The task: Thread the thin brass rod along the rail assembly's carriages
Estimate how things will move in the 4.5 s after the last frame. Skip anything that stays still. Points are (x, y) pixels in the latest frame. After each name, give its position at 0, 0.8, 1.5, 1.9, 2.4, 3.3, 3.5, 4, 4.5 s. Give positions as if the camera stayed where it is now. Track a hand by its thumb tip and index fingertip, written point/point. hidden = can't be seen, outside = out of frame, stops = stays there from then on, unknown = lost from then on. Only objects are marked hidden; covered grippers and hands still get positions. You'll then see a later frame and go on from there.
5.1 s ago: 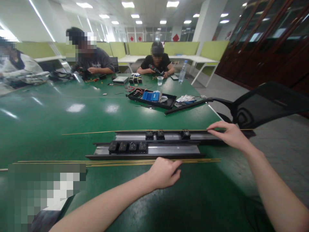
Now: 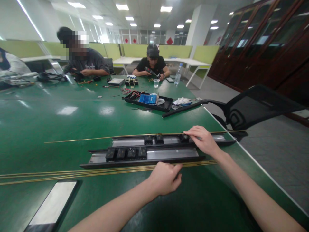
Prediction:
right hand: (189, 133)/(183, 133) (189, 133)/(183, 133) (189, 133)/(186, 133) (192, 132)/(186, 133) (194, 132)/(186, 133) (196, 132)/(192, 133) (197, 132)/(194, 134) (199, 132)/(196, 134) (198, 132)/(196, 133)

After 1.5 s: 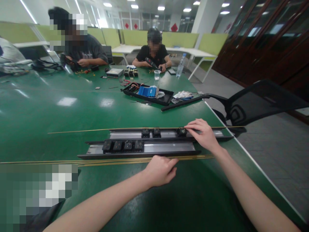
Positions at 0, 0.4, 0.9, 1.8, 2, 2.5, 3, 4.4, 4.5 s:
left hand: (174, 169)/(178, 162) (175, 169)/(178, 162) (175, 169)/(178, 162) (175, 169)/(178, 162) (175, 169)/(178, 162) (175, 169)/(178, 162) (175, 169)/(178, 162) (212, 228)/(212, 206) (214, 231)/(214, 207)
right hand: (188, 128)/(185, 129) (191, 128)/(184, 128) (193, 128)/(184, 128) (195, 128)/(191, 129) (196, 128)/(192, 129) (197, 128)/(195, 130) stops

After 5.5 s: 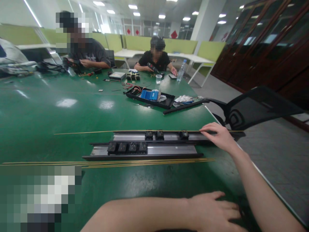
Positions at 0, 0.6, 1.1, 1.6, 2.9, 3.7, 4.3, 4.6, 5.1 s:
left hand: outside outside (215, 223)/(215, 205) (187, 184)/(189, 175) stops
right hand: (203, 131)/(200, 132) (203, 131)/(202, 132) (207, 131)/(205, 132) (209, 131)/(207, 132) (213, 131)/(211, 132) (218, 131)/(216, 131) (223, 132)/(220, 131) (226, 132)/(223, 131) (229, 132)/(226, 131)

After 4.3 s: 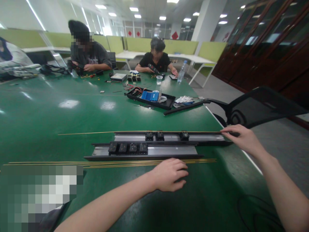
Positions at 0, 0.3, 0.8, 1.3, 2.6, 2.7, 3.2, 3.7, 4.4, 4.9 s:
right hand: (224, 133)/(221, 132) (227, 132)/(224, 132) (230, 133)/(227, 132) (233, 125)/(230, 123) (190, 132)/(186, 134) stops

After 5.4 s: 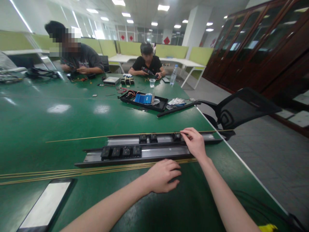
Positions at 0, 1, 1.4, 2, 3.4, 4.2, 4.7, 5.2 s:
right hand: (182, 133)/(180, 133) (186, 133)/(184, 133) (186, 133)/(185, 133) (187, 133)/(187, 133) (192, 132)/(193, 133) (197, 132)/(197, 133) (199, 132)/(199, 132) (202, 132)/(201, 132)

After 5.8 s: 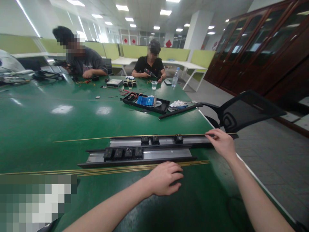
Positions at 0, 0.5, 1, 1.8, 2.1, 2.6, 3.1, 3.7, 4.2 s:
right hand: (207, 135)/(206, 135) (208, 135)/(208, 135) (211, 134)/(211, 134) (216, 134)/(215, 134) (219, 134)/(218, 134) (221, 135)/(220, 134) (223, 135)/(222, 134) (224, 134)/(224, 135) (217, 137)/(216, 136)

